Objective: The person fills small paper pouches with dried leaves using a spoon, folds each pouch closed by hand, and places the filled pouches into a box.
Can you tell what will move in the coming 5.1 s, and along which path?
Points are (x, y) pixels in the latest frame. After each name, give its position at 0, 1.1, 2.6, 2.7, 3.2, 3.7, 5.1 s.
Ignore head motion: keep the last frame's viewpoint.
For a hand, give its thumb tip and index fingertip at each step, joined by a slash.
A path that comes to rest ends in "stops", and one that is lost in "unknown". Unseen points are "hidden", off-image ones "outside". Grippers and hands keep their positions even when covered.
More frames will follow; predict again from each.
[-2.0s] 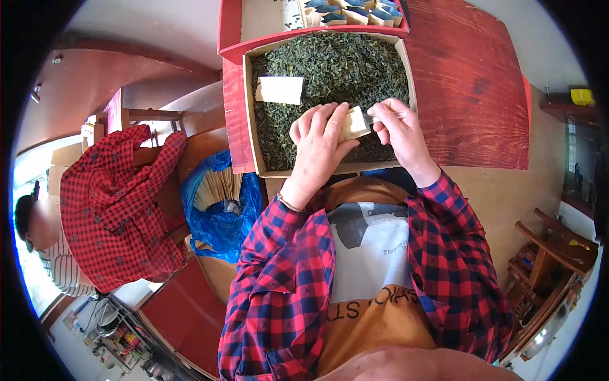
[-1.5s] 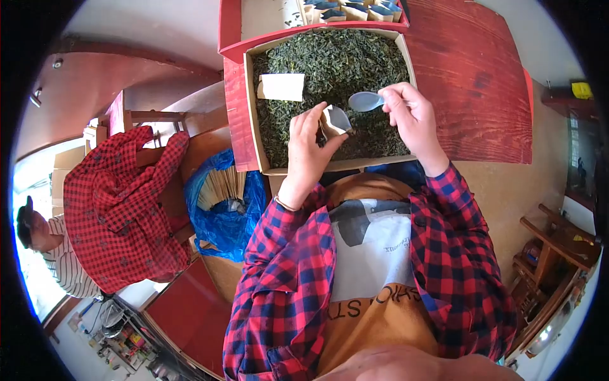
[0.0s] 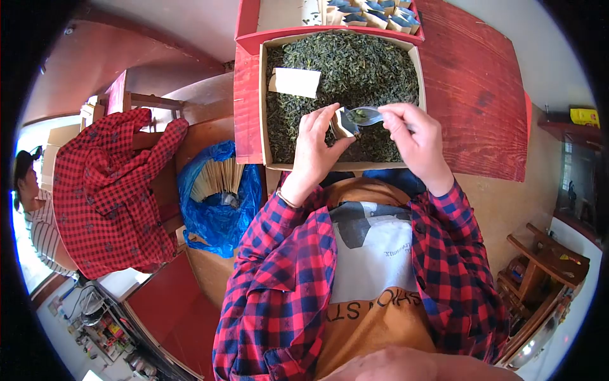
translucent plastic spoon: (373, 116) (367, 141) (390, 103) (386, 107) (375, 135) (378, 117) (348, 126)
right hand: (388, 113)/(381, 109) (373, 137)/(373, 137) (401, 112)/(398, 101) (392, 117)/(391, 108) (382, 132)/(378, 133) (395, 120)/(388, 110) (357, 136)/(350, 128)

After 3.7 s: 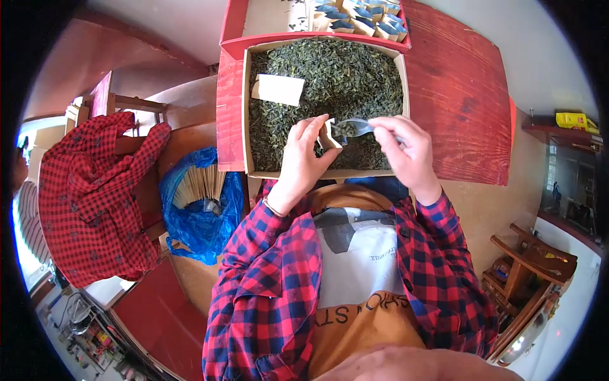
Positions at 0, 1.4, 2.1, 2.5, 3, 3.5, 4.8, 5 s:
translucent plastic spoon: (362, 127) (330, 136) (332, 134) (332, 133) (367, 122) (365, 133) (372, 121) (353, 126)
right hand: (378, 130)/(372, 120) (340, 145)/(332, 138) (340, 147)/(333, 140) (342, 149)/(338, 139) (376, 122)/(374, 117) (374, 120)/(368, 122) (389, 115)/(379, 113) (368, 136)/(363, 124)

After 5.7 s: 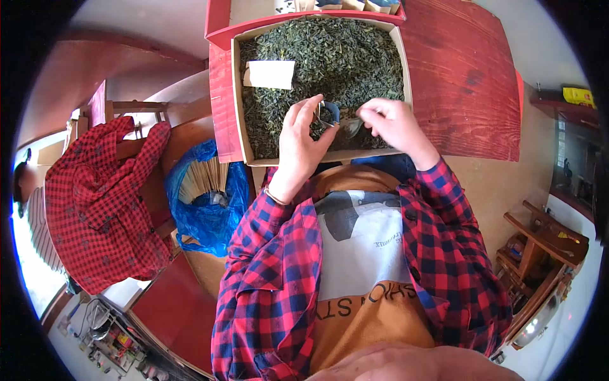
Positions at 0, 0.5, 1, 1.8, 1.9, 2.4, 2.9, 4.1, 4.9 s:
translucent plastic spoon: (353, 125) (348, 103) (362, 100) (367, 102) (361, 103) (363, 95) (355, 122) (356, 98) (373, 101)
left hand: (333, 128)/(320, 96) (333, 129)/(321, 98) (334, 129)/(321, 99) (334, 130)/(323, 97) (335, 131)/(323, 99) (335, 130)/(322, 98) (333, 130)/(320, 98) (334, 130)/(319, 102) (334, 121)/(326, 107)
right hand: (361, 113)/(357, 116) (370, 110)/(362, 99) (372, 103)/(368, 95) (386, 95)/(377, 92) (381, 100)/(371, 95) (382, 105)/(377, 94) (366, 117)/(365, 114) (375, 107)/(371, 97) (390, 104)/(385, 94)

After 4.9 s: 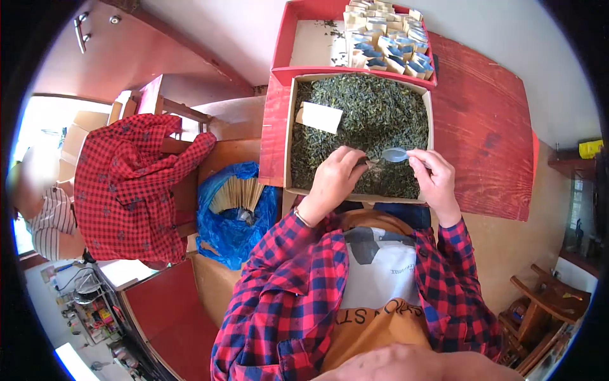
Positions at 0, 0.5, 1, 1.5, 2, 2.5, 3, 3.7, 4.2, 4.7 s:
translucent plastic spoon: (400, 154) (398, 158) (396, 158) (397, 159) (398, 161) (399, 161) (396, 159) (392, 160) (409, 143) (395, 151)
small kraft paper pouch: (364, 162) (368, 143) (365, 153) (347, 132) (386, 67) (396, 64) (374, 64) stops
small stack of kraft paper pouches: (320, 117) (320, 117) (320, 117) (320, 117) (320, 117) (320, 117) (320, 117) (323, 120) (344, 148) (355, 154)
left hand: (366, 167)/(362, 154) (360, 163)/(362, 145) (362, 163)/(359, 157) (335, 140)/(335, 134) (379, 65)/(385, 61) (395, 56)/(402, 52) (368, 69)/(373, 56) (313, 128)/(324, 104) (352, 162)/(345, 132) (358, 167)/(350, 140)
right hand: (413, 159)/(410, 150) (410, 159)/(409, 154) (408, 160)/(406, 155) (406, 162)/(406, 158) (406, 166)/(406, 161) (406, 167)/(407, 162) (405, 166)/(407, 162) (401, 164)/(401, 159) (428, 149)/(422, 141) (412, 156)/(408, 147)

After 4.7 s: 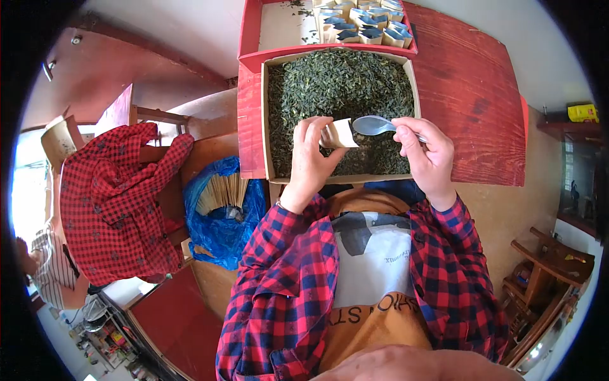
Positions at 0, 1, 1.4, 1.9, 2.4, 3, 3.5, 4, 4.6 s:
translucent plastic spoon: (381, 126) (383, 133) (377, 132) (375, 133) (383, 130) (361, 145) (386, 131) (389, 126) (375, 131)
small stack of kraft paper pouches: (338, 134) (356, 138) (355, 141) (352, 141) (344, 136) (339, 134) (336, 136) (342, 136) (352, 136)
left hand: (342, 147)/(330, 120) (356, 159)/(346, 123) (366, 160)/(350, 123) (363, 155)/(351, 127) (355, 156)/(345, 126) (351, 151)/(335, 121) (353, 152)/(338, 121) (352, 153)/(340, 122) (356, 155)/(346, 122)
right hand: (401, 129)/(394, 120) (391, 122)/(381, 126) (390, 123)/(381, 128) (390, 122)/(381, 128) (405, 115)/(392, 120) (367, 144)/(365, 144) (400, 119)/(392, 124) (413, 113)/(401, 116) (380, 134)/(378, 126)

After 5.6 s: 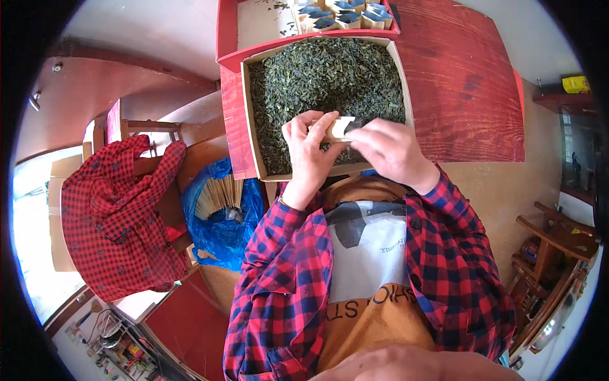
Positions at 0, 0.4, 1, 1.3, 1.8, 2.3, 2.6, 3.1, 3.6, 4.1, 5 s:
translucent plastic spoon: (354, 127) (369, 103) (351, 143) (373, 115) (353, 115) (358, 139) (356, 148) (376, 111) (362, 106) (346, 145) (353, 118)
left hand: (343, 143)/(335, 115) (344, 142)/(323, 113) stops
right hand: (355, 144)/(350, 134) (384, 110)/(382, 103) (361, 131)/(358, 135) (392, 101)/(382, 105) (372, 130)/(367, 119) (367, 137)/(366, 135) (364, 139)/(360, 140) (399, 100)/(388, 101) (377, 123)/(374, 111) (355, 144)/(351, 141) (374, 129)/(368, 119)

